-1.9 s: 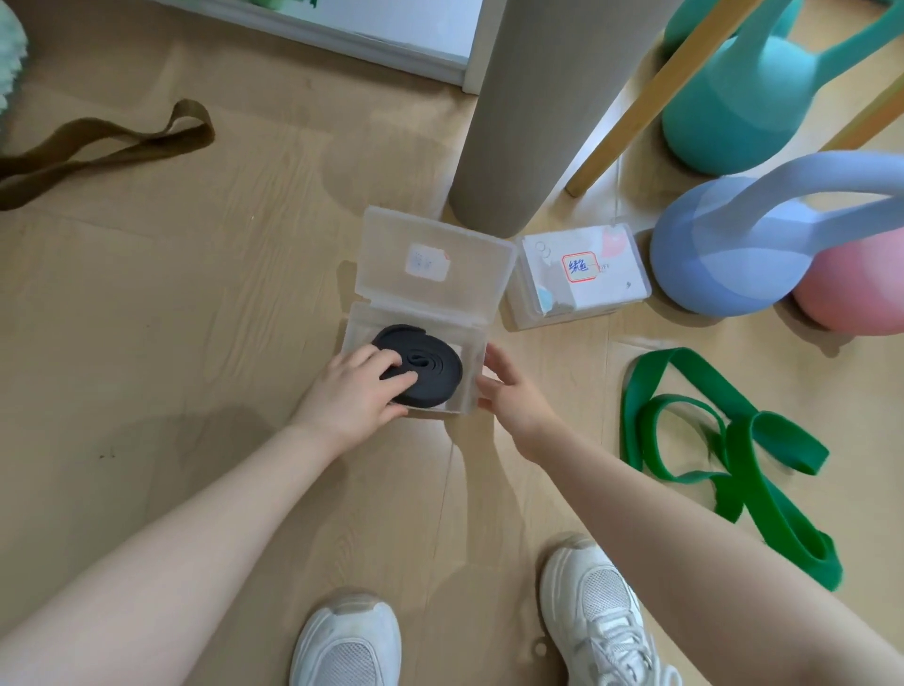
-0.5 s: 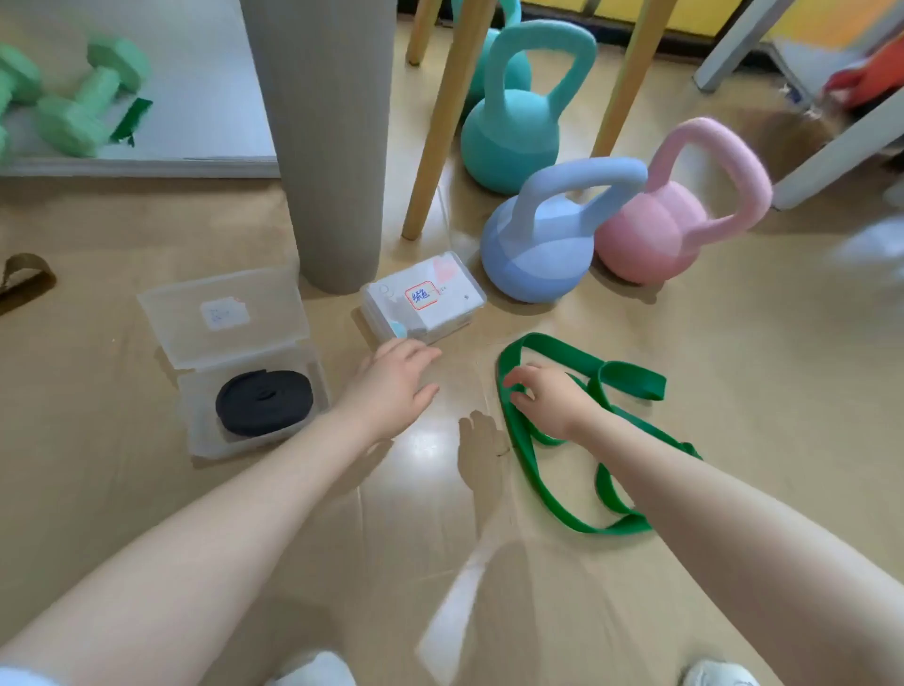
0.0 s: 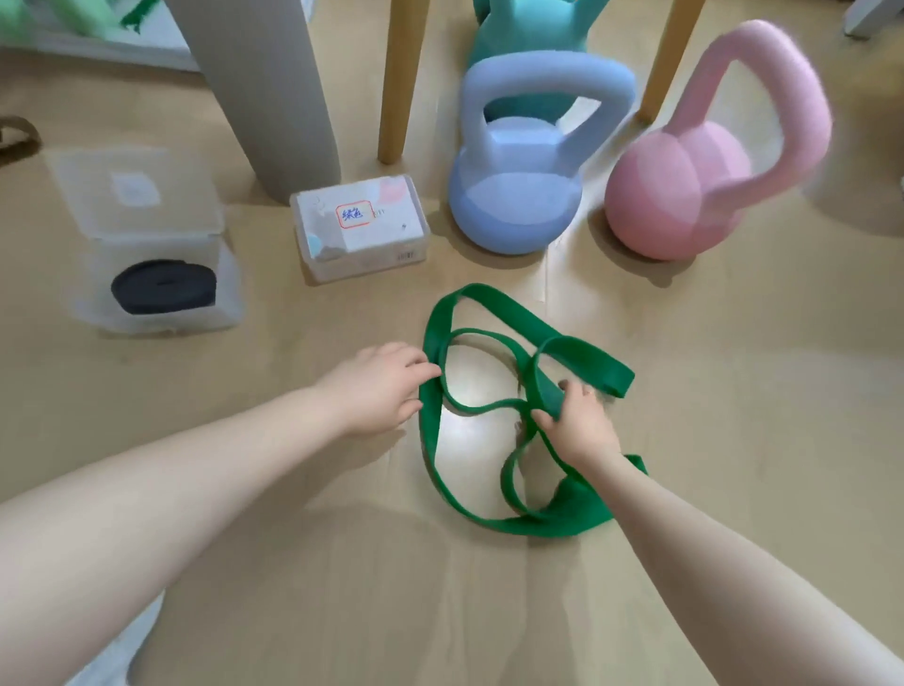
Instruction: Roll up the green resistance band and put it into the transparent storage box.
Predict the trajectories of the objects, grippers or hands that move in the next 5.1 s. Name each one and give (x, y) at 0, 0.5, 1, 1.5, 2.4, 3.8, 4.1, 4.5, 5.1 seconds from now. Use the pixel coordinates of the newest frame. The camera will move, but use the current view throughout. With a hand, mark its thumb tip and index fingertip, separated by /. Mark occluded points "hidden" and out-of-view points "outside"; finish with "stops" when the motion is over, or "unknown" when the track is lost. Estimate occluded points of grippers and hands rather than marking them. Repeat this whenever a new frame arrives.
green resistance band: (534, 403) (521, 411) (510, 427) (461, 440) (401, 429) (261, 315) hidden hidden hidden
left hand: (428, 393)/(445, 358) (500, 445)/(517, 436) (460, 428)/(465, 429) (375, 450)/(393, 452) (246, 421)/(277, 400) outside/(366, 106) unknown
right hand: (537, 407)/(563, 386) (489, 441)/(480, 430) (485, 511)/(471, 494) (473, 404)/(476, 389) (422, 408)/(440, 362) (412, 131)/(373, 53) unknown

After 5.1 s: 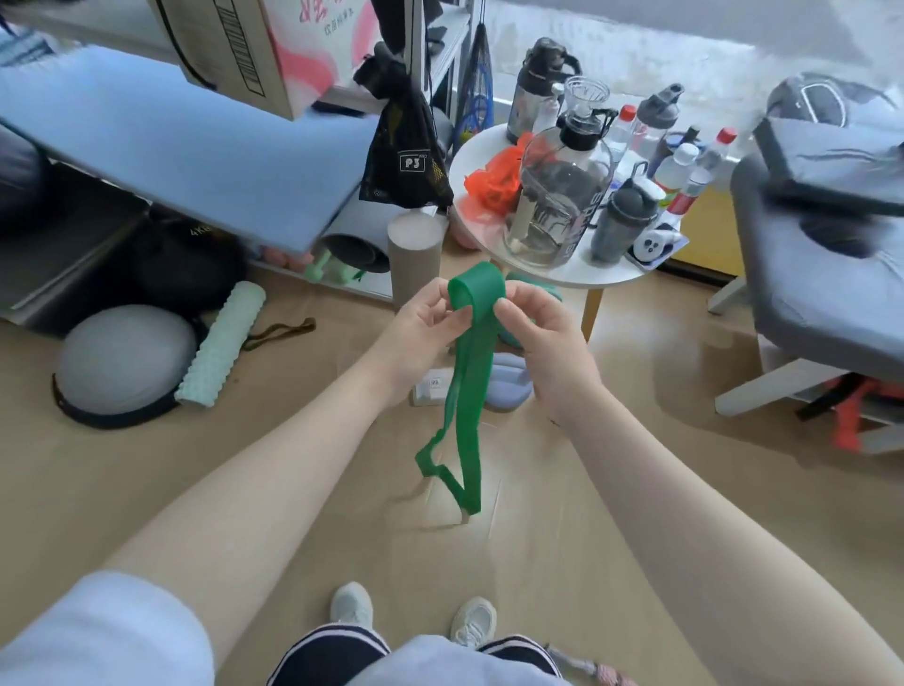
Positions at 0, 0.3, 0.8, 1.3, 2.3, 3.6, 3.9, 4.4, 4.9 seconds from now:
green resistance band: (469, 375) (459, 369) (398, 370) (415, 364) (363, 426) (329, 442) (327, 455) (346, 443) (341, 407)
left hand: (473, 306)/(473, 306) (458, 324)/(475, 323) (408, 312)/(426, 293) (355, 387)/(378, 381) (351, 415)/(386, 397) (338, 412)/(351, 403) (313, 450)/(334, 441) (355, 373)/(369, 347) (344, 324)/(350, 312)
right hand: (493, 306)/(484, 306) (477, 302)/(485, 304) (443, 290)/(425, 244) (483, 259)/(480, 217) (374, 397)/(376, 414) (392, 362)/(379, 374) (357, 398)/(354, 400) (377, 385)/(361, 347) (373, 284)/(382, 258)

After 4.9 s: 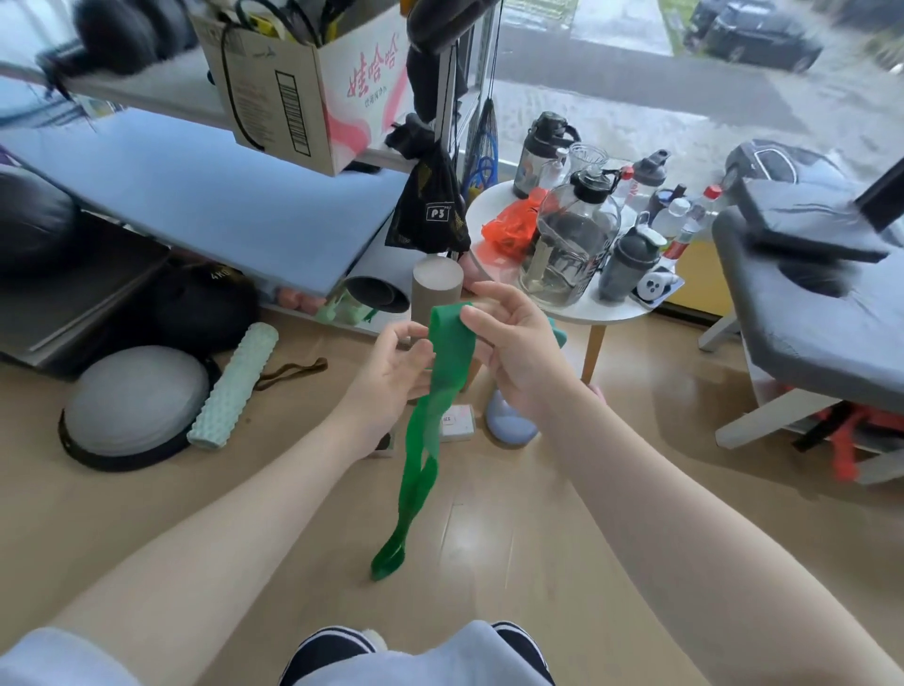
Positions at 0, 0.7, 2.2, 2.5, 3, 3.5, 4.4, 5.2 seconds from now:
green resistance band: (431, 417) (400, 401) (219, 272) (284, 192) (394, 422) (430, 474) (436, 496) (414, 502)
left hand: (435, 343)/(434, 334) (390, 313)/(400, 309) (201, 151)/(210, 144) (278, 170)/(279, 161) (439, 438)/(439, 430) (496, 516)/(495, 511) (479, 524)/(478, 508) (450, 520)/(455, 506)
right hand: (461, 309)/(468, 287) (425, 397)/(417, 385) (242, 142)/(224, 117) (320, 139)/(297, 127) (450, 418)/(445, 417) (503, 499)/(501, 501) (498, 514)/(495, 510) (497, 510)/(496, 511)

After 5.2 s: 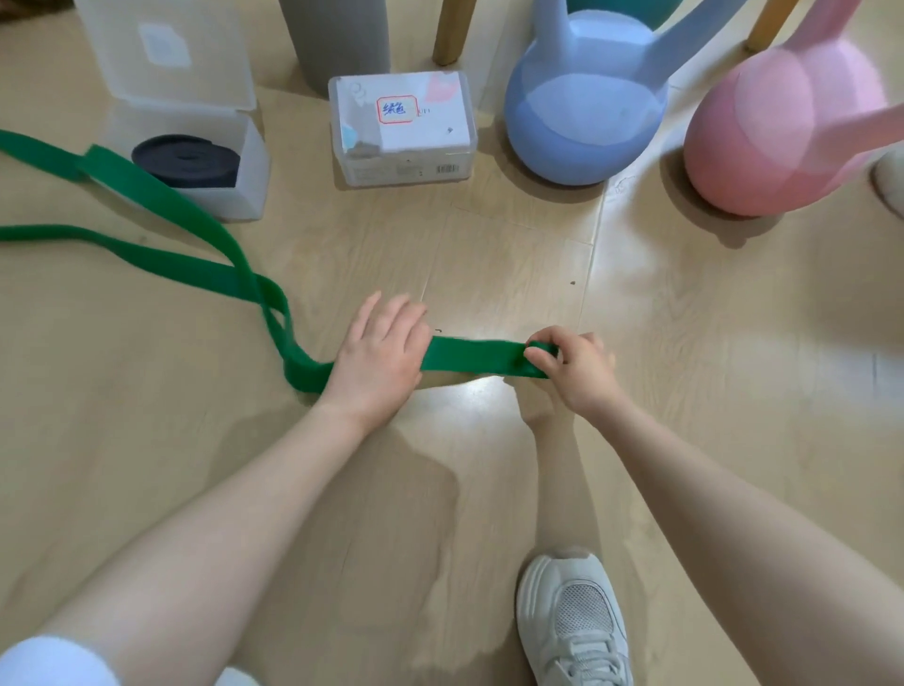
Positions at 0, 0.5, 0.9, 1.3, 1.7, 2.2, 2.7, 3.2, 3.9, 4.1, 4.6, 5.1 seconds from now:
green resistance band: (290, 325) (380, 297) (415, 320) (443, 305) (321, 249) (183, 276) (150, 310) (160, 332) (214, 300) (207, 302) (169, 292) (180, 331)
left hand: (399, 370)/(412, 334) (473, 341)/(481, 300) (481, 373)/(503, 346) (564, 327)/(547, 288) (324, 186)/(323, 174) (276, 266)/(220, 206) (196, 290)/(153, 252) (208, 312)/(181, 280) (227, 278)/(202, 277) (223, 283)/(194, 282) (188, 275)/(138, 247) (209, 316)/(196, 283)
right hand: (531, 344)/(525, 347) (590, 347)/(592, 339) (581, 366)/(575, 364) (552, 299)/(557, 284) (337, 198)/(360, 162) (218, 220)/(260, 220) (237, 277)/(233, 261) (207, 377)/(237, 311) (247, 247)/(268, 249) (234, 272)/(254, 270) (219, 284)/(206, 292) (219, 351)/(220, 300)

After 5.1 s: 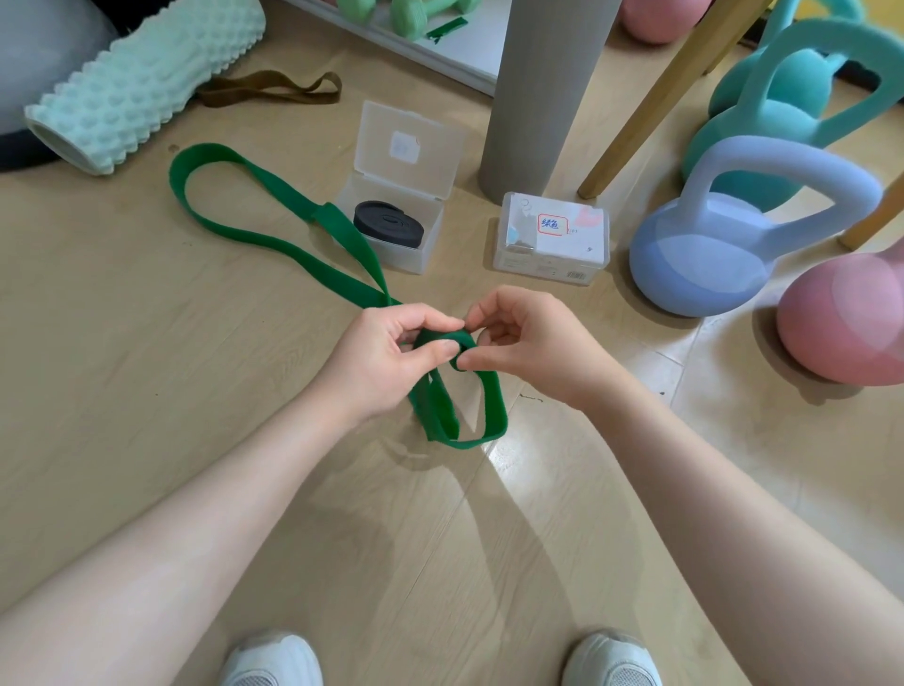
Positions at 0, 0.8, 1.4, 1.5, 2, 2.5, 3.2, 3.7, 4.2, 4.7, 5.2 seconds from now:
green resistance band: (438, 347) (454, 312) (423, 308) (428, 309) (429, 320) (446, 367) (440, 347) (433, 346) (447, 425) (467, 358) (412, 361)
left hand: (457, 342)/(472, 321) (452, 316)/(440, 307) (422, 309)/(412, 298) (423, 309)/(414, 296) (422, 323)/(413, 314) (450, 380)/(449, 377) (451, 357)/(455, 341) (437, 350)/(450, 334) (454, 444)/(458, 439) (482, 382)/(471, 369) (424, 367)/(422, 347)
right hand: (454, 367)/(464, 333) (469, 319)/(498, 309) (470, 332)/(458, 323) (455, 361)/(461, 339) (467, 375)/(476, 357) (469, 388)/(437, 346) (436, 382)/(466, 343) (475, 401)/(482, 397) (466, 438)/(433, 395) (464, 388)/(492, 374) (418, 463)/(427, 437)

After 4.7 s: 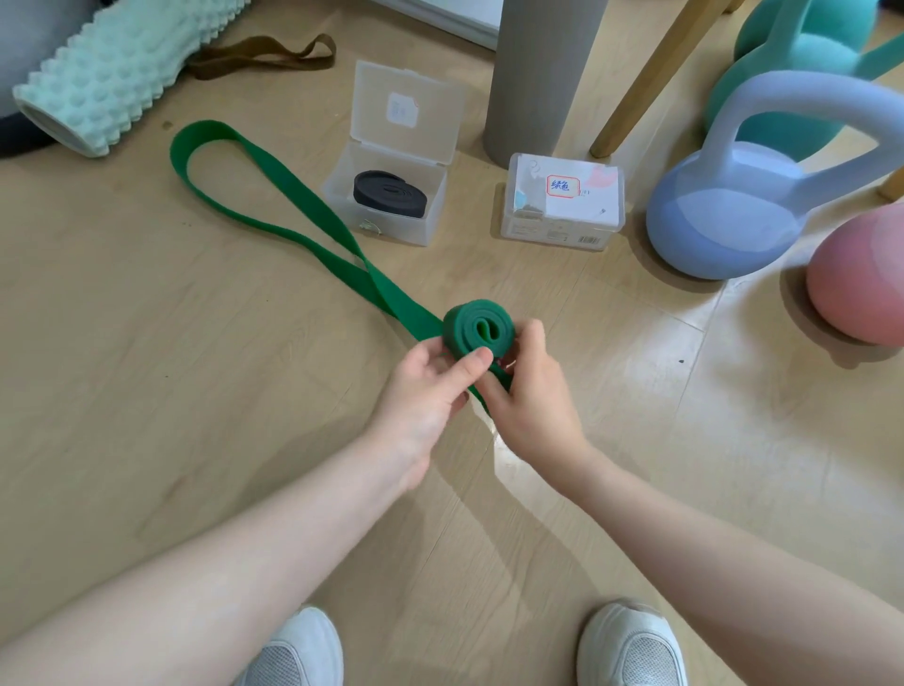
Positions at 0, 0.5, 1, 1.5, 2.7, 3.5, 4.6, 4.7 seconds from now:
green resistance band: (473, 328) (415, 333) (419, 315) (487, 362) (453, 395) (432, 331) (452, 380) (460, 349)
left hand: (488, 352)/(478, 339) (426, 338)/(424, 318) (419, 327)/(420, 301) (494, 373)/(494, 352) (456, 406)/(462, 396) (433, 342)/(421, 328) (450, 389)/(463, 375) (455, 347)/(433, 320)
right hand: (471, 359)/(500, 344) (426, 438)/(435, 412) (520, 359)/(500, 321) (546, 429)/(534, 392) (452, 418)/(441, 356) (451, 412)/(468, 408) (464, 428)/(445, 342) (455, 399)/(466, 317)

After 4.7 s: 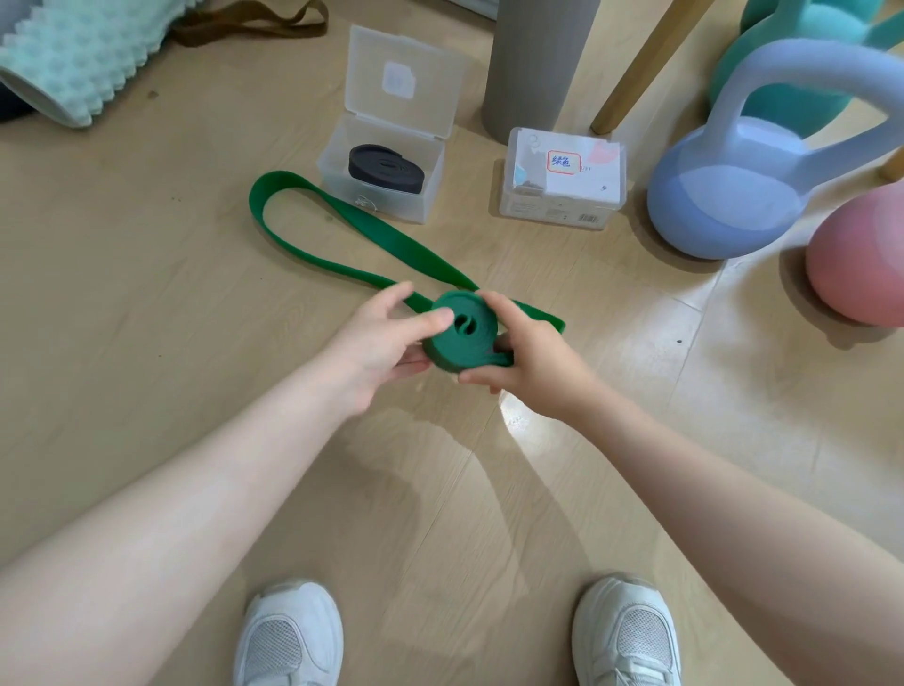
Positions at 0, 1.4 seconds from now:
green resistance band: (459, 325) (429, 274)
left hand: (455, 322)/(431, 297) (435, 286)/(414, 262)
right hand: (454, 375)/(466, 293) (405, 404)/(423, 383)

